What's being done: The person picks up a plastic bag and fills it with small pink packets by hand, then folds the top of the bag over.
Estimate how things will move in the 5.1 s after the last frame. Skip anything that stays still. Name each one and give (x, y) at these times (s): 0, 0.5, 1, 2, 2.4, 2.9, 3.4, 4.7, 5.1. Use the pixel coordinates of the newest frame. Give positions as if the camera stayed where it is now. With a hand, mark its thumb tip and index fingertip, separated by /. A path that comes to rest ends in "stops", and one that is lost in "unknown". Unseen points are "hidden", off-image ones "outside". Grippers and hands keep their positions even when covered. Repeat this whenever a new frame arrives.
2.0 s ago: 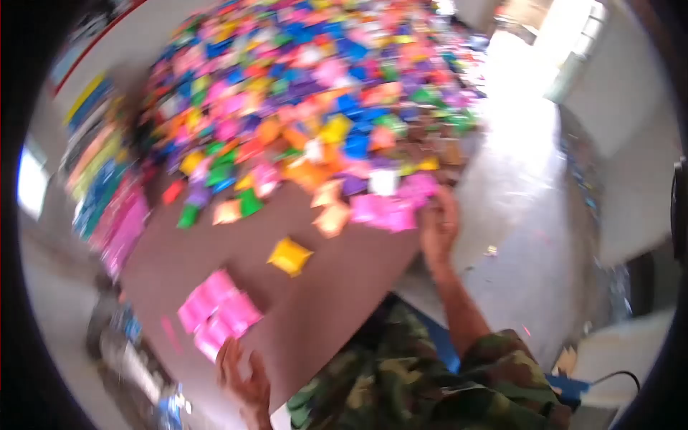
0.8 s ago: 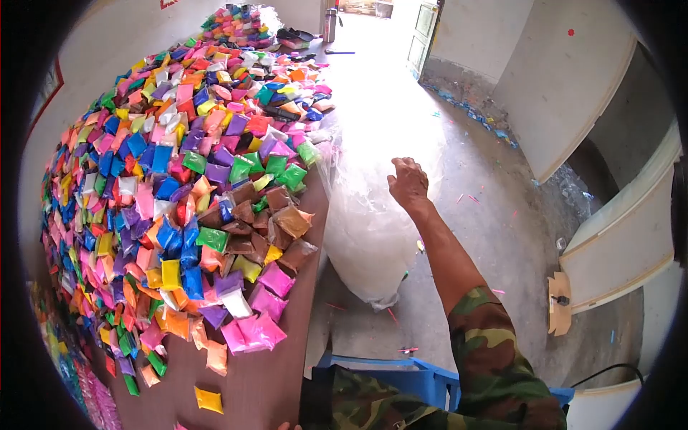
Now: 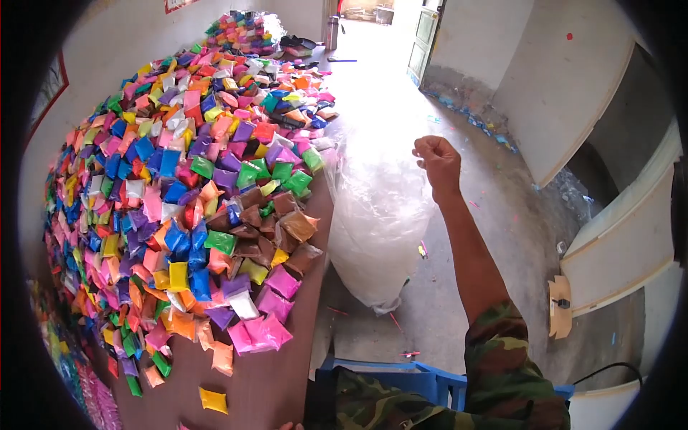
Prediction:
clear plastic bag: (403, 177) (274, 247) (228, 427) outside outside outside outside outside outside
left hand: (300, 425)/(291, 424) outside/(274, 422) outside outside outside outside outside outside outside
right hand: (417, 142)/(417, 144) (319, 261)/(317, 261) (256, 422)/(253, 411) outside outside outside outside outside outside

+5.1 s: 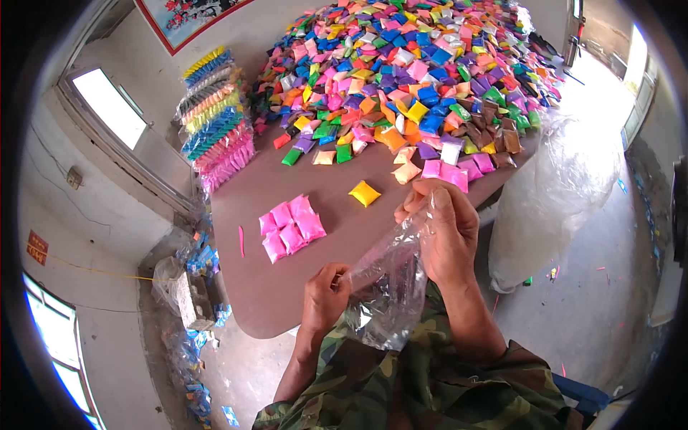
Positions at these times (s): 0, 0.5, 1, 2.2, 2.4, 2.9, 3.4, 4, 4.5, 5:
clear plastic bag: (389, 285) (338, 224) (338, 225) (346, 240) (351, 240) (354, 251) (373, 248) (382, 249) stops
left hand: (345, 278)/(344, 269) (346, 276)/(348, 278) (359, 280)/(352, 292) (382, 309)/(378, 285) (373, 310)/(378, 289) (380, 314)/(383, 299) (379, 324)/(380, 316) (375, 325)/(374, 317) (374, 334)/(373, 326) (380, 330)/(380, 321)
right hand: (442, 196)/(414, 182) (384, 246)/(364, 236) (375, 256)/(363, 249) (376, 248)/(371, 249) (377, 249)/(375, 248) (380, 247)/(375, 237) (422, 204)/(415, 204) (437, 199)/(429, 203) (439, 197)/(433, 204) (435, 192)/(425, 200)

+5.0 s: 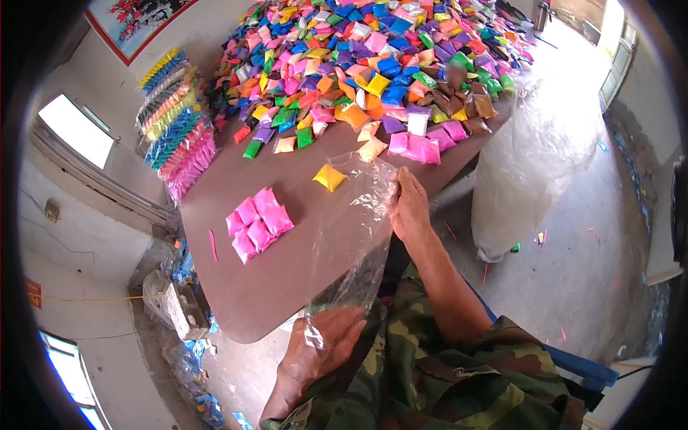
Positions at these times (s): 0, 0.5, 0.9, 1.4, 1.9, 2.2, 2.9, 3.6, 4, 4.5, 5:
clear plastic bag: (350, 239) (351, 237) (319, 233) (307, 196) (341, 191) (349, 189) (387, 160) (398, 142) (335, 167) (325, 175) (321, 179)
left hand: (360, 326)/(358, 315) (363, 326)/(363, 316) (341, 314)/(341, 303) (362, 261)/(362, 220) (382, 238)/(381, 218) (390, 239)/(393, 230) (360, 206)/(351, 188) (321, 159)/(310, 141) (267, 212)/(260, 205) (280, 219)/(272, 208) (284, 227)/(274, 214)
right hand: (404, 167)/(394, 177) (393, 165)/(391, 170) (386, 163)/(379, 165) (343, 259)/(351, 202) (402, 202)/(394, 188) (405, 197)/(401, 186) (445, 170)/(437, 160) (467, 159)/(456, 151) (398, 170)/(391, 161) (385, 176)/(381, 167) (379, 181)/(375, 174)

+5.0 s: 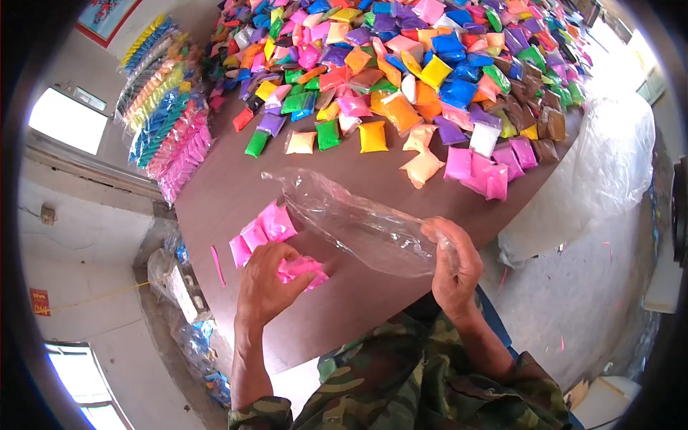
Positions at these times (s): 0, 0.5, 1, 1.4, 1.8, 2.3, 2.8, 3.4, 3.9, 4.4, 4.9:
clear plastic bag: (360, 224) (350, 227) (367, 206) (343, 211) (345, 211) (348, 211) (346, 211) (343, 213) (338, 213) stops
pair of pink packets: (303, 272) (391, 249) (404, 250) (403, 252) (404, 259) (412, 252) (408, 252) (400, 248) (400, 254) (395, 257) (394, 259)
left hand: (307, 274)/(292, 256) (398, 255)/(379, 242) (413, 254)/(397, 238) (410, 261)/(400, 243) (406, 278)/(403, 247) (401, 285)/(398, 248) (382, 289)/(387, 271) (381, 281)/(385, 267) (384, 263)/(384, 256) (389, 275)/(386, 264) (388, 275)/(387, 262)
right hand: (440, 238)/(434, 225) (426, 243)/(424, 228) (426, 245)/(425, 225) (422, 250)/(420, 223) (419, 253)/(414, 228) (407, 253)/(405, 230) (405, 249)/(405, 225) (405, 242)/(405, 219) (397, 246)/(397, 225) (401, 247)/(396, 231) (403, 246)/(403, 225)

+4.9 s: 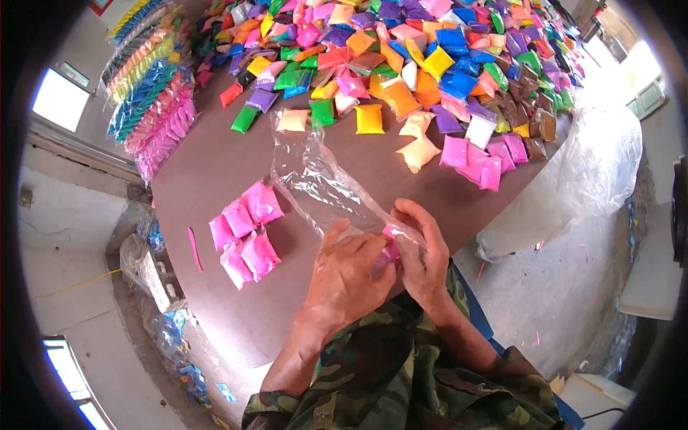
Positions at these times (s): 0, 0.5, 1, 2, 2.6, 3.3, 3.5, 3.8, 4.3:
pair of pink packets: (260, 255) (260, 255) (262, 253) (287, 269) (363, 218) (380, 229) (378, 231) (370, 227) (369, 228)
left hand: (387, 259)/(386, 244) (383, 258)/(384, 247) (254, 260)/(245, 243) (302, 277)/(279, 251) (374, 231)/(354, 200) (372, 251)/(368, 219) (368, 253)/(359, 220) (251, 272)/(236, 262) (236, 273)/(224, 263)

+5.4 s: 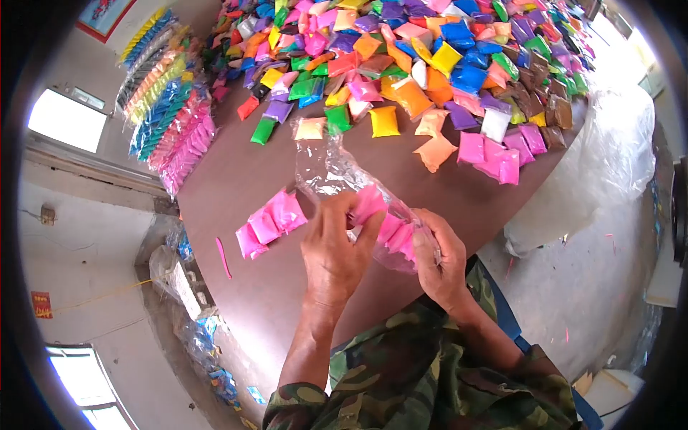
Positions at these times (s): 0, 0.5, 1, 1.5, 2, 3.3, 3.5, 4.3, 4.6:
pair of pink packets: (367, 204) (381, 219) (380, 225) (364, 215) stops
pair of pink packets: (264, 225) (264, 225) (264, 225) (264, 225) (263, 230) (346, 209) (346, 208) (349, 200) (349, 201)
pair of pink packets: (286, 212) (286, 212) (286, 212) (286, 212) (286, 212) (286, 212) (286, 212) (286, 212) (301, 210)
left hand: (377, 219)/(354, 201) (379, 247)/(374, 204) (376, 247)/(377, 206) (319, 240)/(309, 203) (264, 233)/(255, 211) (349, 223)/(338, 190) (349, 221)/(339, 193) (327, 212)/(307, 192) (299, 207)/(279, 202)
right hand: (415, 234)/(415, 215) (414, 235)/(415, 214) (392, 251)/(407, 213) (397, 249)/(409, 211) stops

